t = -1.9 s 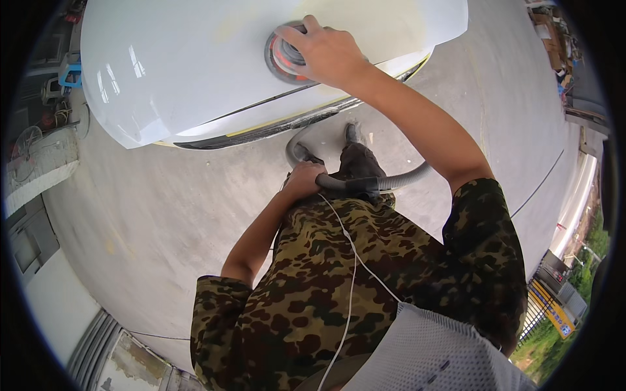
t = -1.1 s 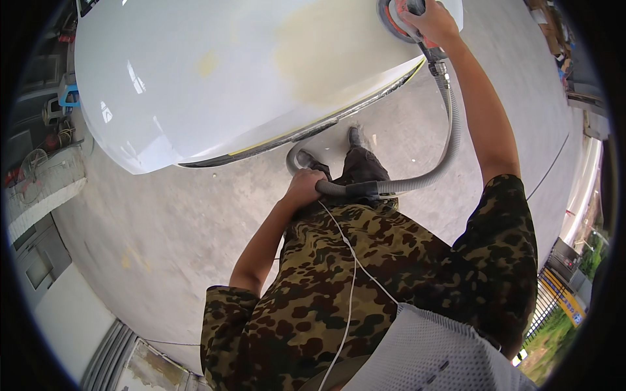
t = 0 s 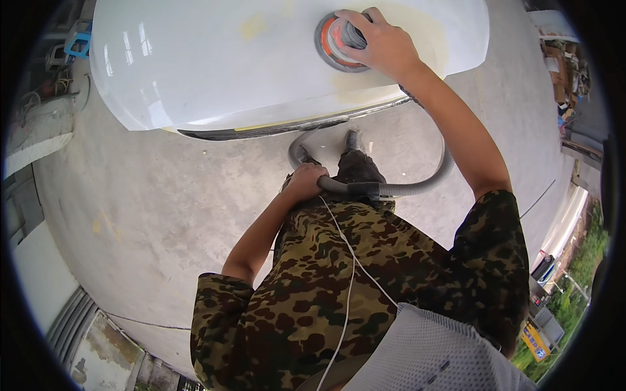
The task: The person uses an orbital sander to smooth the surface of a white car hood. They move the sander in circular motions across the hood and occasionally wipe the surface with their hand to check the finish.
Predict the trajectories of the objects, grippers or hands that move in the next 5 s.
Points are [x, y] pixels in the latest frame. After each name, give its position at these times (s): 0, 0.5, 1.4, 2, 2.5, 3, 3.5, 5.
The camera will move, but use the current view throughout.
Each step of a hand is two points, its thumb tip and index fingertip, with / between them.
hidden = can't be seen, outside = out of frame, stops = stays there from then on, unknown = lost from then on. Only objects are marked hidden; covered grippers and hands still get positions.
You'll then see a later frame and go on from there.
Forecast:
gray and orange orbital sander: [345, 40] [336, 33] [344, 30] [409, 48] [345, 77] [452, 61] [352, 69] [379, 55]
gray corrugated vacuum hose: [379, 189] [378, 189] [377, 189] [377, 194] [379, 194] [377, 195] [377, 196] [408, 167]
left hand: [326, 185]/[325, 180] [324, 186]/[324, 180] [323, 188]/[322, 181] [323, 186]/[323, 180] [328, 183]/[327, 179] [323, 180]/[324, 176] [327, 181]/[328, 177] [361, 172]/[360, 165]
right hand: [346, 47]/[340, 15] [343, 38]/[338, 8] [344, 33]/[342, 12] [410, 55]/[424, 34] [347, 98]/[337, 65] [450, 63]/[468, 48] [346, 90]/[342, 54] [374, 71]/[367, 43]

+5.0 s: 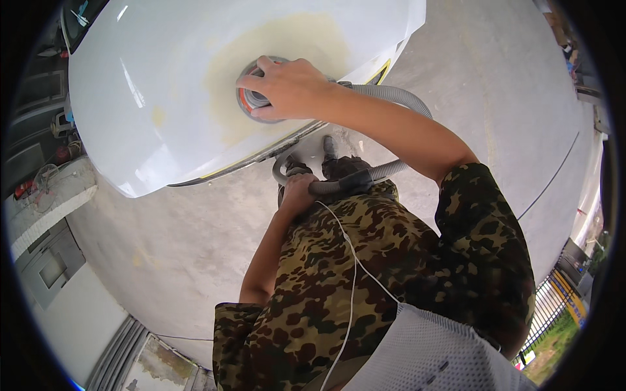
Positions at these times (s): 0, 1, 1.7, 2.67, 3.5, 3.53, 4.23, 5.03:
gray and orange orbital sander: [261, 89] [261, 82] [351, 31] [237, 94] [298, 34] [287, 38] [222, 67] [295, 23]
right hand: [260, 110]/[245, 84] [260, 105]/[239, 76] [348, 32]/[354, 3] [247, 110]/[218, 87] [295, 32]/[300, 3] [285, 37]/[287, 8] [213, 79]/[207, 52] [287, 21]/outside

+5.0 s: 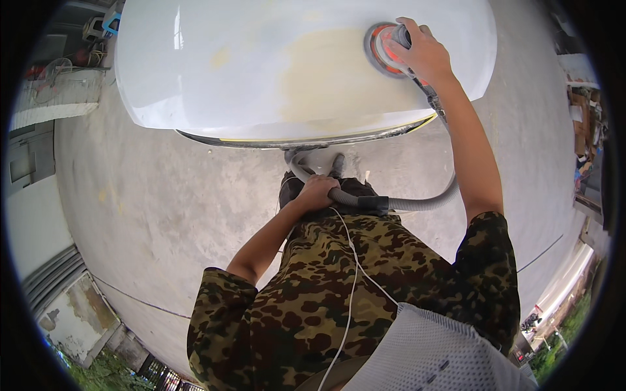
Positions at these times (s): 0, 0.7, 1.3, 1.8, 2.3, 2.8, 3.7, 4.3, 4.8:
gray and orange orbital sander: [391, 47] [310, 50] [393, 45] [357, 44] [320, 47] [391, 36] [425, 51] [308, 40] [426, 53]
gray corrugated vacuum hose: [387, 203] [388, 199] [354, 214] [342, 217] [342, 215] [341, 206] stops
left hand: [334, 200]/[336, 191] [334, 200]/[334, 191] [301, 195]/[304, 188] [294, 191]/[296, 185] [293, 189]/[296, 183] [291, 185]/[292, 178] [296, 182]/[298, 176] stops
right hand: [388, 42]/[401, 21] [306, 51]/[310, 24] [391, 46]/[411, 22] [355, 46]/[378, 22] [320, 49]/[335, 23] [375, 33]/[394, 17] [419, 45]/[443, 32] [308, 49]/[315, 18] [420, 51]/[443, 38]

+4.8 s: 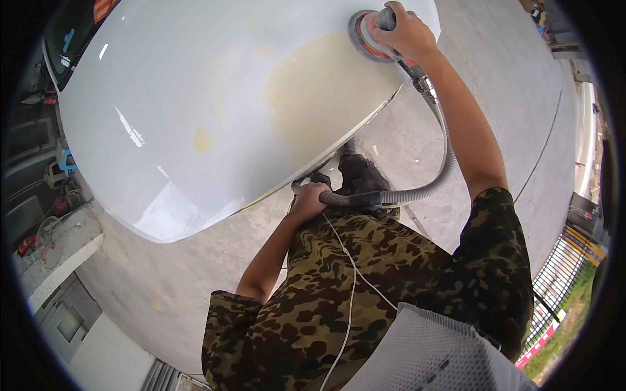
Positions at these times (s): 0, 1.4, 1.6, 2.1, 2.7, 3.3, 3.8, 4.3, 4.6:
gray and orange orbital sander: [377, 31] [358, 35] [389, 34] [301, 56] [354, 38] [356, 34] [382, 21] [367, 16] [377, 23]
right hand: [371, 34]/[381, 7] [359, 39]/[367, 11] [383, 33]/[398, 9] [297, 61]/[297, 29] [352, 37]/[364, 12] [353, 31]/[367, 7] [371, 14]/[391, 1] [363, 9]/outside [372, 19]/[391, 5]

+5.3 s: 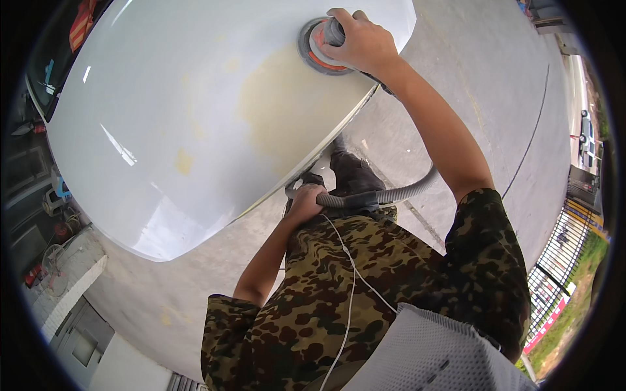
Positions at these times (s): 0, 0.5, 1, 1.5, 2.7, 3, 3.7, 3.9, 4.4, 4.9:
gray and orange orbital sander: [327, 42] [370, 36] [304, 40] [361, 39] [322, 42] [249, 92] [343, 37] [366, 31] [253, 79] [249, 75]
right hand: [331, 46]/[340, 15] [365, 36]/[381, 10] [302, 45]/[309, 13] [356, 38]/[371, 11] [313, 40]/[325, 14] [244, 103]/[238, 69] [334, 31]/[349, 8] [353, 23]/[370, 5] [245, 88]/[244, 54] [243, 83]/[242, 51]

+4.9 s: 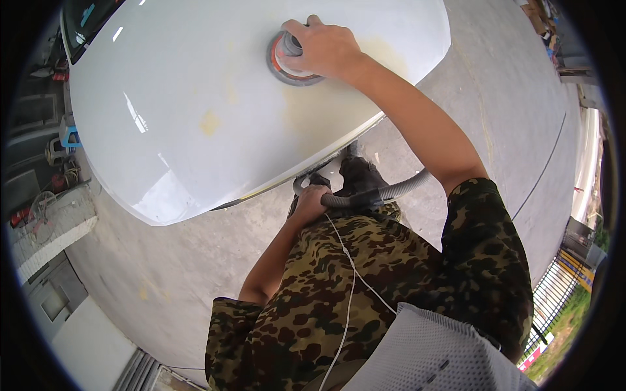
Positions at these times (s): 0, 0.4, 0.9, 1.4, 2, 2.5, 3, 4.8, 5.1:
gray and orange orbital sander: [293, 55] [363, 22] [253, 89] [375, 22] [295, 69] [314, 64] [390, 46] [329, 76] [297, 96]
gray corrugated vacuum hose: [379, 195] [381, 197] [379, 192] [381, 199] [379, 201] [378, 203] stops
right hand: [286, 60]/[291, 32] [352, 20]/[365, 3] [252, 100]/[243, 70] [370, 17]/[385, 1] [289, 73]/[290, 42] [309, 70]/[314, 40] [383, 41]/[398, 23] [328, 82]/[334, 52] [295, 114]/[289, 81]

